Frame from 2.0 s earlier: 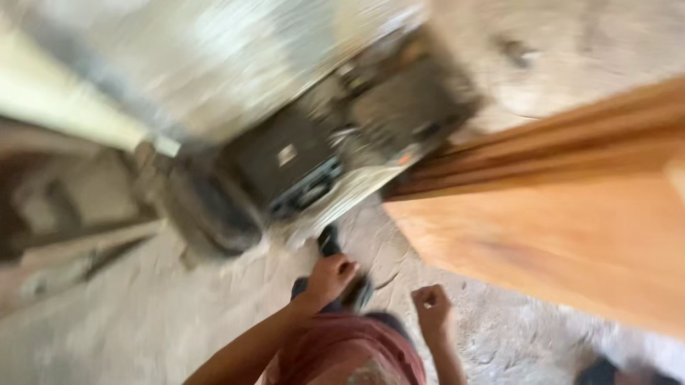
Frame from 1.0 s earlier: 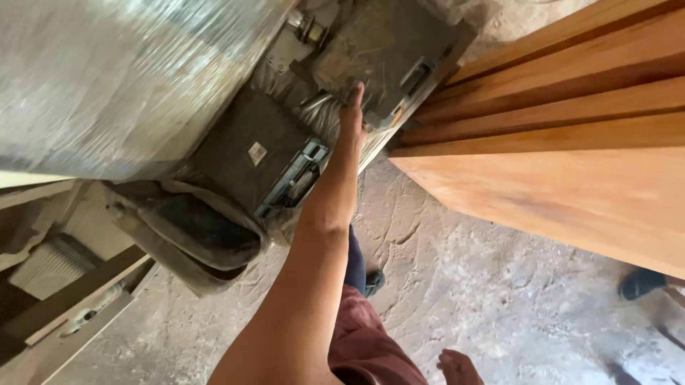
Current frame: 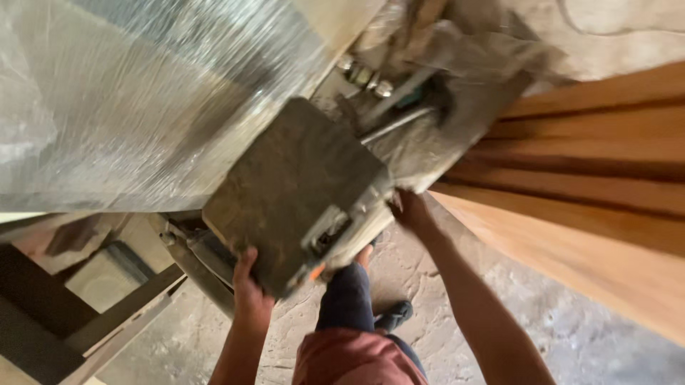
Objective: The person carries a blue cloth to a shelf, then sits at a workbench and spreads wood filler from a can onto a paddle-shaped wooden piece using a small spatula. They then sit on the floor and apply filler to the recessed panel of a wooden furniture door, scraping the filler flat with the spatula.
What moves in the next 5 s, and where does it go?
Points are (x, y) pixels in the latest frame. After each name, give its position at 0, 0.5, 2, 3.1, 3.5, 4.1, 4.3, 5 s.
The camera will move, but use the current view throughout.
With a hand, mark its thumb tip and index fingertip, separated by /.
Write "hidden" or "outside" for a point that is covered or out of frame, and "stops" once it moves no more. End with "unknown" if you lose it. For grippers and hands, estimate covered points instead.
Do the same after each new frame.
dusty dark tool case with orange latch: (296, 195) (295, 203) (480, 361) hidden hidden hidden hidden hidden
claw hammer: (409, 119) (417, 124) outside outside outside outside hidden hidden
left hand: (252, 253)/(256, 238) (258, 257)/(263, 242) outside outside outside outside outside outside
right hand: (377, 194)/(387, 173) (381, 144)/(385, 149) outside outside outside outside outside outside

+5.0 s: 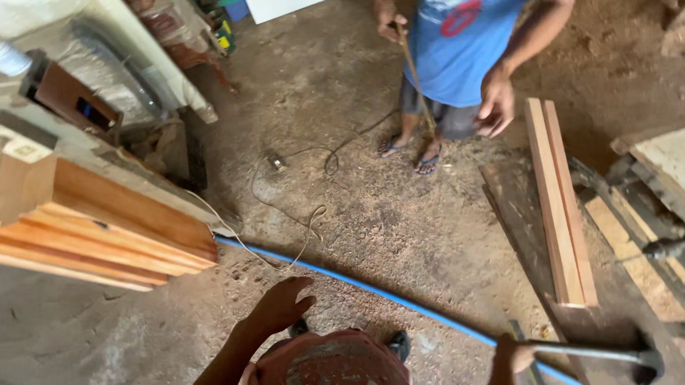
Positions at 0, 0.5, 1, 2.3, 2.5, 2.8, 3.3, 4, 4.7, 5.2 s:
left hand: (313, 300)/(311, 280) (233, 284)/(232, 287) (106, 320)/(114, 317) outside outside outside outside outside outside unknown
right hand: (513, 319)/(532, 334) (312, 267)/(316, 267) (109, 365)/(69, 354) outside outside outside outside outside outside outside

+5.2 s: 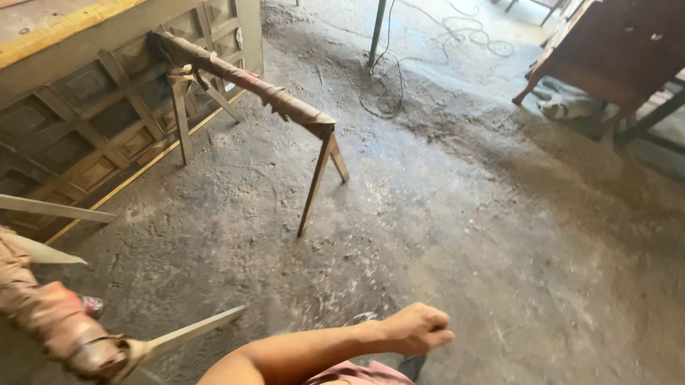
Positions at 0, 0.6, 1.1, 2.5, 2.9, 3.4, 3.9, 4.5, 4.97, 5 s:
left hand: (450, 337)/(433, 333) (442, 219)/(433, 231) (440, 143)/(434, 152) (379, 104)/(384, 112) (393, 86)/(396, 90) (391, 117)/(398, 120) (397, 112)/(395, 116) (387, 134)/(392, 143) (403, 141)/(398, 136) (405, 141)/(400, 136)
right hand: (469, 368)/(470, 366) (535, 206)/(532, 203) (477, 170)/(477, 171) (411, 95)/(408, 92) (423, 84)/(403, 71) (417, 97)/(401, 93) (414, 94)/(402, 89) (412, 115)/(398, 113) (443, 114)/(430, 107) (446, 113)/(434, 105)

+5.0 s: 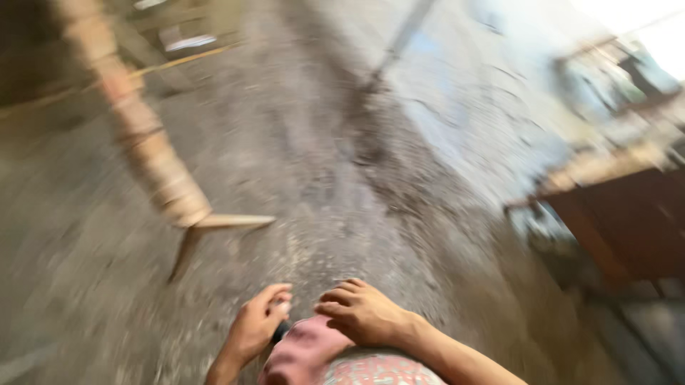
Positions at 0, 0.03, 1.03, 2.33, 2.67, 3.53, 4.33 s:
left hand: (284, 306)/(287, 288) (288, 305)/(293, 286) (537, 379)/(535, 369) outside outside outside outside
right hand: (333, 329)/(319, 310) (340, 329)/(327, 309) outside outside outside outside outside

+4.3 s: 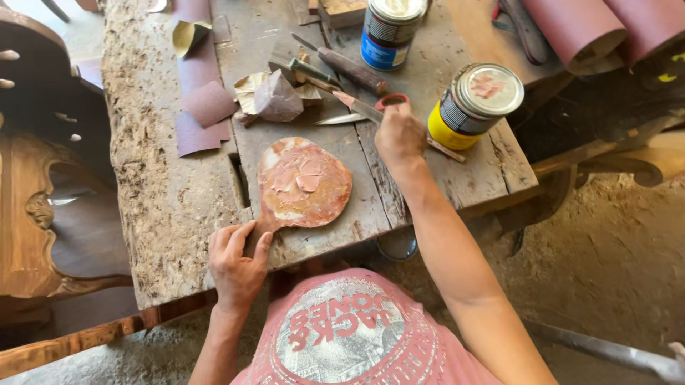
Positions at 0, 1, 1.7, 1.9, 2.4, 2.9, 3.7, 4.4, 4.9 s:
paddle-shaped wooden board with filler: (301, 185) (286, 188) stops
small metal spatula: (366, 110) (334, 236) (377, 175) (356, 209) (322, 238) (325, 230) (347, 197) (345, 197) (341, 189)
thin wooden stick: (394, 120) (295, 270) (283, 249) (292, 253) (284, 256) (277, 258) (273, 260) (271, 255) (262, 251)
left hand: (267, 235)/(251, 224) (219, 263)/(249, 262) (255, 335)/(267, 318) (260, 335)/(273, 316) (246, 342)/(251, 312) (235, 345)/(238, 312) (225, 345)/(229, 315) (215, 338)/(222, 312) (225, 337)/(222, 307)
right hand: (389, 120)/(384, 109) (341, 215)/(318, 218) (385, 190)/(385, 173) (371, 220)/(363, 205) (354, 248)/(336, 233) (356, 236)/(338, 224) (362, 210)/(353, 199) (364, 205)/(356, 195) (362, 198)/(351, 186)

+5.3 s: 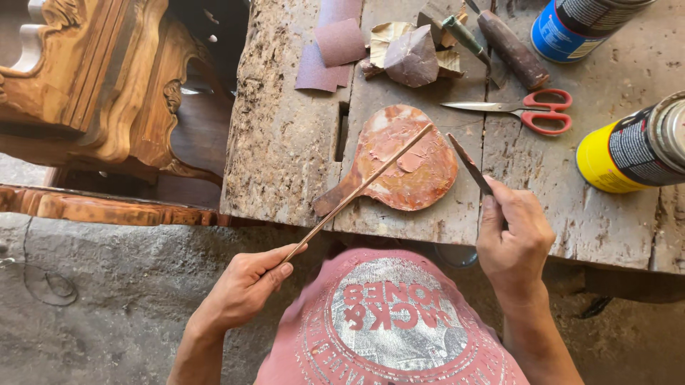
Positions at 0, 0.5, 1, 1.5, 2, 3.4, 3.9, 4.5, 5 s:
small metal spatula: (474, 171) (471, 168) (545, 184) (601, 210) (454, 184) (409, 200) (411, 214) (445, 167) (419, 172)
thin wooden stick: (358, 192) (355, 202) (374, 190) (563, 147) stops
left hand: (291, 267)/(303, 244) (284, 270)/(298, 249) (309, 250)/(316, 228) (534, 198)/(534, 154) (352, 214)/(337, 192) (356, 225)/(338, 215) stops
right hand: (491, 196)/(491, 178) (490, 195)/(491, 172) (554, 206)/(559, 185) (605, 249)/(606, 229) (472, 209)/(469, 187) (426, 224)/(421, 202) (433, 233)/(424, 214) (459, 182)/(456, 162) (437, 191)/(430, 171)

